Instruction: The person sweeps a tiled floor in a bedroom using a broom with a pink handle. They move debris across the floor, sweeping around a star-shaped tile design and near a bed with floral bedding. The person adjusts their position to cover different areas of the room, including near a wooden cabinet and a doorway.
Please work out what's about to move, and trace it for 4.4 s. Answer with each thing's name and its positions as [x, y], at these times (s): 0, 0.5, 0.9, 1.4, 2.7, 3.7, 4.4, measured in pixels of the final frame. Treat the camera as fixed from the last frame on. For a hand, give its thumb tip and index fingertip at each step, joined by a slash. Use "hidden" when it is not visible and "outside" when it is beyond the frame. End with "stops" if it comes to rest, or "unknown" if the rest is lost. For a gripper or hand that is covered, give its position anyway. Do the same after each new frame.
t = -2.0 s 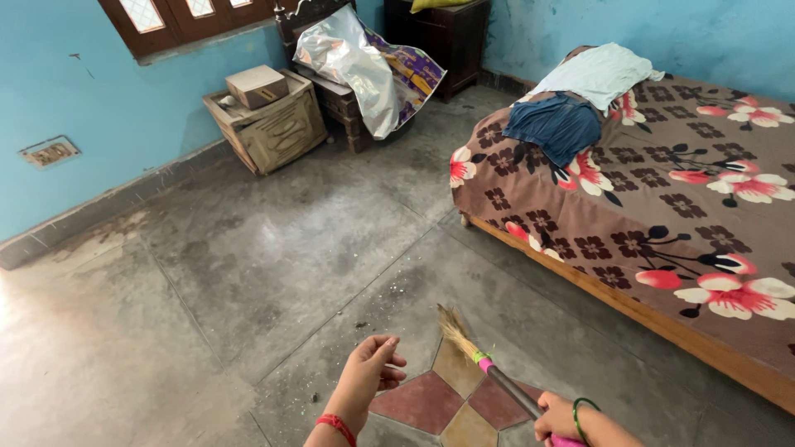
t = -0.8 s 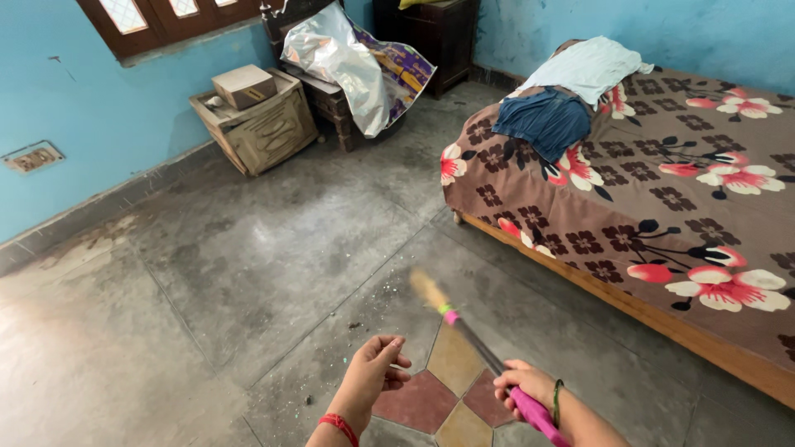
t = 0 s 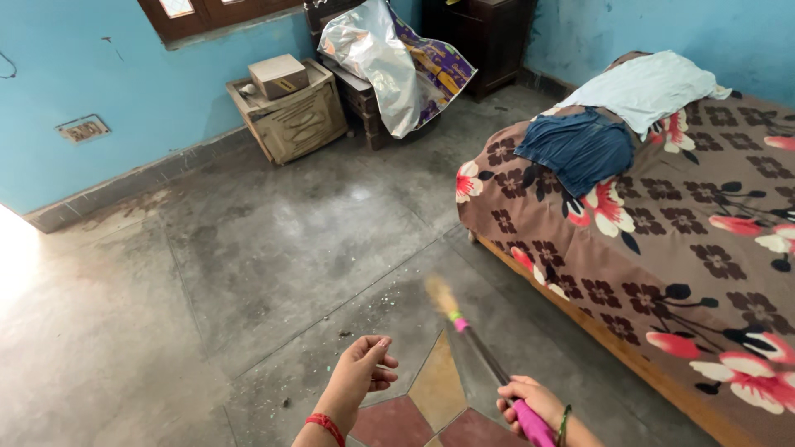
grass broom with pink handle: [486, 355] [495, 355] [532, 329] [531, 301] [463, 255] [507, 262] [518, 237]
left hand: [384, 340]/[392, 346] [421, 324]/[427, 331] [447, 310]/[452, 318] [433, 283]/[438, 291] [406, 237]/[410, 243] [440, 250]/[442, 256] [437, 251]/[440, 258]
right hand: [505, 390]/[509, 376] [511, 376]/[516, 381] [520, 344]/[523, 350] [514, 311]/[520, 315] [513, 276]/[503, 268] [556, 265]/[551, 252] [560, 247]/[559, 238]

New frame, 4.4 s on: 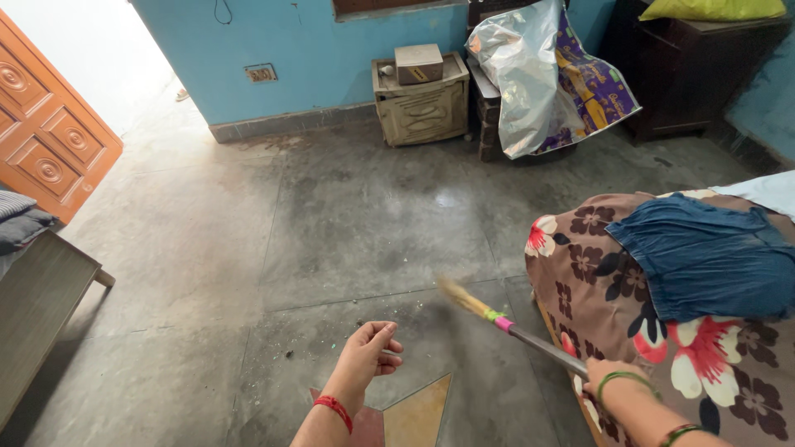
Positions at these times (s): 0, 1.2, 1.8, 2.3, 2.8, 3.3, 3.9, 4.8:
grass broom with pink handle: [540, 344] [610, 366] [566, 367] [537, 329] [485, 368] [466, 351] [426, 337] [397, 382]
left hand: [389, 325]/[397, 332] [404, 316]/[410, 322] [427, 316]/[432, 322] [378, 319]/[385, 324] [349, 326]/[357, 331] [328, 305]/[337, 310] [279, 313]/[289, 317] [254, 312]/[267, 318]
right hand: [586, 386]/[595, 374] [664, 380]/[659, 361] [615, 384]/[616, 366] [576, 350]/[581, 339] [529, 368]/[528, 348] [514, 352]/[516, 332] [468, 345]/[475, 328] [446, 374]/[450, 356]

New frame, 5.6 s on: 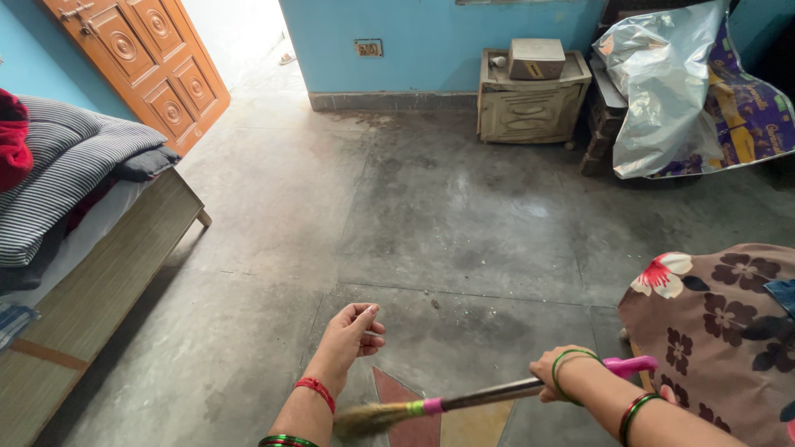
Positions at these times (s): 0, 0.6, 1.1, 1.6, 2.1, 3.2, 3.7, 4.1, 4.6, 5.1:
grass broom with pink handle: [488, 396] [480, 375] [481, 346] [460, 395] [446, 340] [418, 361] [417, 304] [412, 330] [372, 306] [381, 294]
left hand: [372, 306]/[379, 314] [366, 306]/[374, 312] [341, 311]/[350, 316] [347, 303]/[356, 307] [309, 312]/[319, 315] [306, 290]/[314, 294] [296, 279]/[304, 284] [292, 259]/[301, 266] [254, 235]/[264, 242] [263, 244]/[273, 251]
right hand: [546, 401]/[546, 379] [523, 392]/[527, 370] [517, 373]/[524, 357] [514, 389]/[514, 369] [487, 358]/[494, 345] [465, 355]/[468, 336] [455, 318]/[461, 304] [455, 324]/[456, 311] [415, 304]/[424, 290] [414, 301]/[426, 289]

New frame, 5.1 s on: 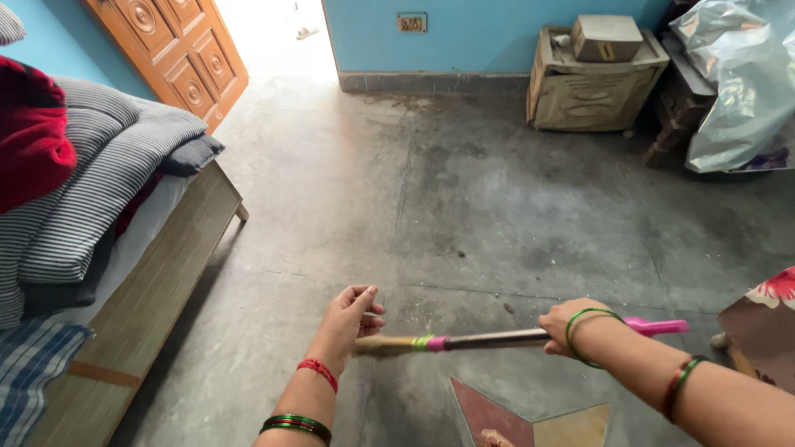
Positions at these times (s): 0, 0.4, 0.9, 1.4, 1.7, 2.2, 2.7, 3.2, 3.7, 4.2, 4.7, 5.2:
grass broom with pink handle: [501, 339] [505, 340] [472, 379] [461, 340] [447, 370] [410, 360] [414, 335] [345, 379] [356, 298] [316, 361] [319, 282] [297, 286]
left hand: [371, 289]/[377, 293] [376, 285]/[383, 290] [355, 281]/[363, 287] [323, 297]/[332, 301] [308, 298]/[318, 302] [266, 304]/[277, 307] [227, 322]/[239, 324] [186, 308]/[199, 311] [161, 299]/[175, 303] [168, 271]/[182, 276] [149, 255]/[162, 261] [100, 224]/[117, 230]
right hand: [548, 351]/[556, 334] [544, 349]/[559, 333] [530, 379]/[529, 356] [508, 360]/[518, 343] [496, 375]/[500, 353] [460, 368]/[463, 349] [452, 352]/[458, 338] [392, 368]/[397, 346] [390, 308]/[398, 296] [357, 338]/[359, 328] [358, 284]/[365, 272] [326, 289]/[338, 277]

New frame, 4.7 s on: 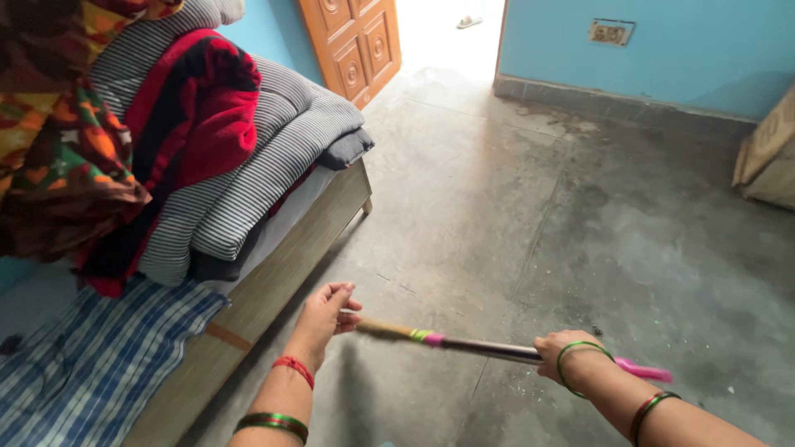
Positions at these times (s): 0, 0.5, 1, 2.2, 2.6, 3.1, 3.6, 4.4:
grass broom with pink handle: [491, 350] [459, 341] [390, 351] [350, 338] [391, 303] [408, 348] [456, 393] outside
left hand: [349, 286]/[354, 291] [309, 239]/[317, 245] [294, 228]/[302, 236] [264, 260]/[274, 267] [289, 256]/[298, 262] [319, 246]/[327, 254] [371, 255]/[377, 263] [466, 306]/[471, 313]
right hand: [542, 373]/[548, 358] [497, 360]/[509, 347] [433, 362]/[447, 350] [381, 359]/[398, 358] [403, 343]/[420, 342] [456, 384]/[463, 372] [497, 433]/[519, 424] outside

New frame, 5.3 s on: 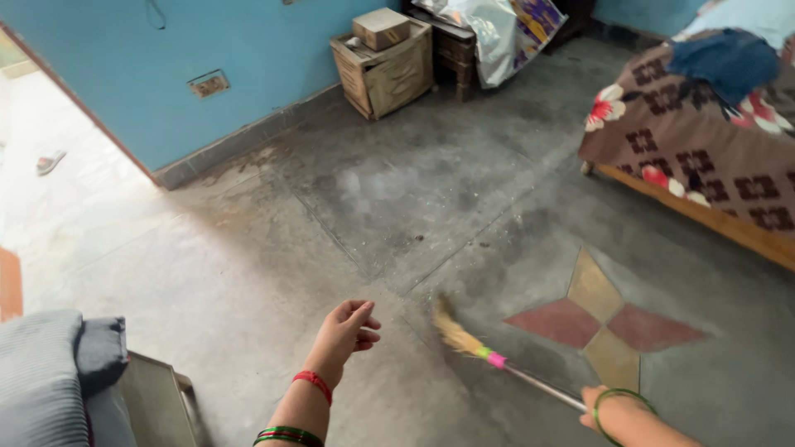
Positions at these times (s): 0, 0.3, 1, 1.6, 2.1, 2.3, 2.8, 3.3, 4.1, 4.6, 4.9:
grass broom with pink handle: [540, 385] [498, 404] [485, 432] outside [500, 417] [447, 441] [467, 417] [450, 418] [419, 417] [408, 385] [382, 435]
left hand: [368, 303]/[375, 308] [341, 330]/[348, 332] [357, 347]/[365, 350] [366, 349]/[373, 353] [334, 355]/[342, 359] [330, 355]/[338, 358] [323, 349]/[333, 351] [321, 346]/[331, 350] [261, 348]/[273, 347] [227, 359]/[240, 360] [216, 364]/[230, 363]
right hand: [586, 422]/[592, 407] [560, 446]/[571, 432] outside outside outside/[564, 445] outside outside/[535, 443] [502, 443]/[502, 417] [470, 431]/[473, 407] [455, 414]/[462, 394] [443, 436]/[443, 414]

